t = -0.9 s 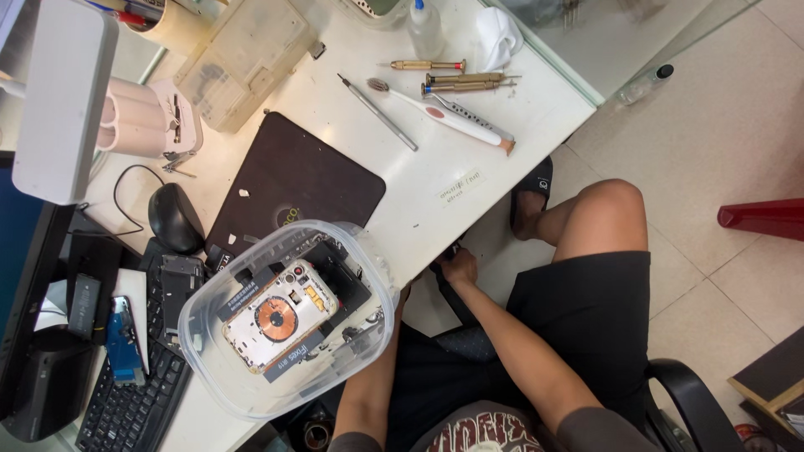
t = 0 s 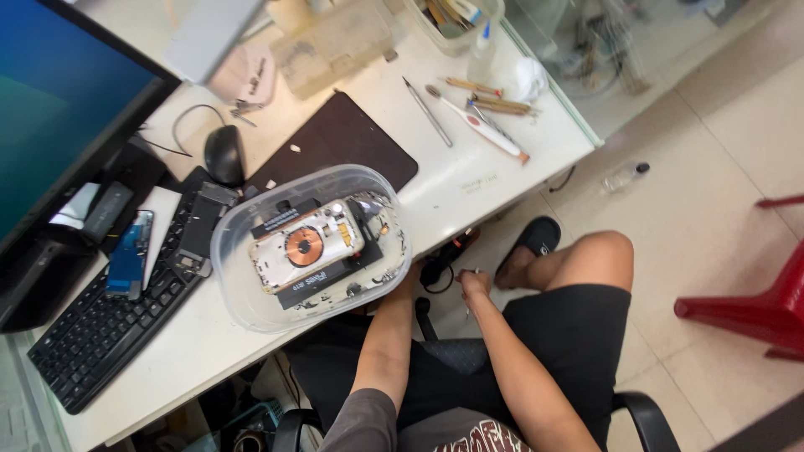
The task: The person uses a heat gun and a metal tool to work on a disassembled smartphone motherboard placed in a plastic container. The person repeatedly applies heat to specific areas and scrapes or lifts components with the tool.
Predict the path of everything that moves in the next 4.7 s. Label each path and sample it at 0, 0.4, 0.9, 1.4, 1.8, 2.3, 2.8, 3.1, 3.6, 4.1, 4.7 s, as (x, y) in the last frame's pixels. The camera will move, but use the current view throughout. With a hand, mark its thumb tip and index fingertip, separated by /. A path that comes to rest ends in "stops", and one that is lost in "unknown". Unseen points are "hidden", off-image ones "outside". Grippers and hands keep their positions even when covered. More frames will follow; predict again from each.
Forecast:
thin metal scraping tool: (472, 289) (474, 289) (482, 282) (479, 286) hidden hidden hidden (456, 226) (533, 251) (459, 326) (404, 273)
black and red heat gun: (442, 259) (444, 262) hidden hidden hidden hidden hidden (425, 252) (465, 321) stops
left hand: (428, 247)/(419, 241) (412, 239)/(404, 235) (397, 238)/(388, 236) (393, 242)/(386, 243) (401, 250)/(395, 251) (396, 251)/(391, 253) (393, 250)/(387, 253) (414, 287)/(406, 277) (327, 408)/(312, 381) (297, 327)/(278, 298) (301, 329)/(269, 280)
right hand: (452, 258)/(452, 266) (454, 255)/(453, 258) (464, 252)/(459, 247) (456, 249)/(455, 245) (394, 245)/(407, 225) (401, 241)/(412, 225) (401, 244)/(412, 229) (442, 220)/(441, 214) (529, 260)/(524, 242) (457, 343)/(437, 312) (416, 291)/(404, 269)

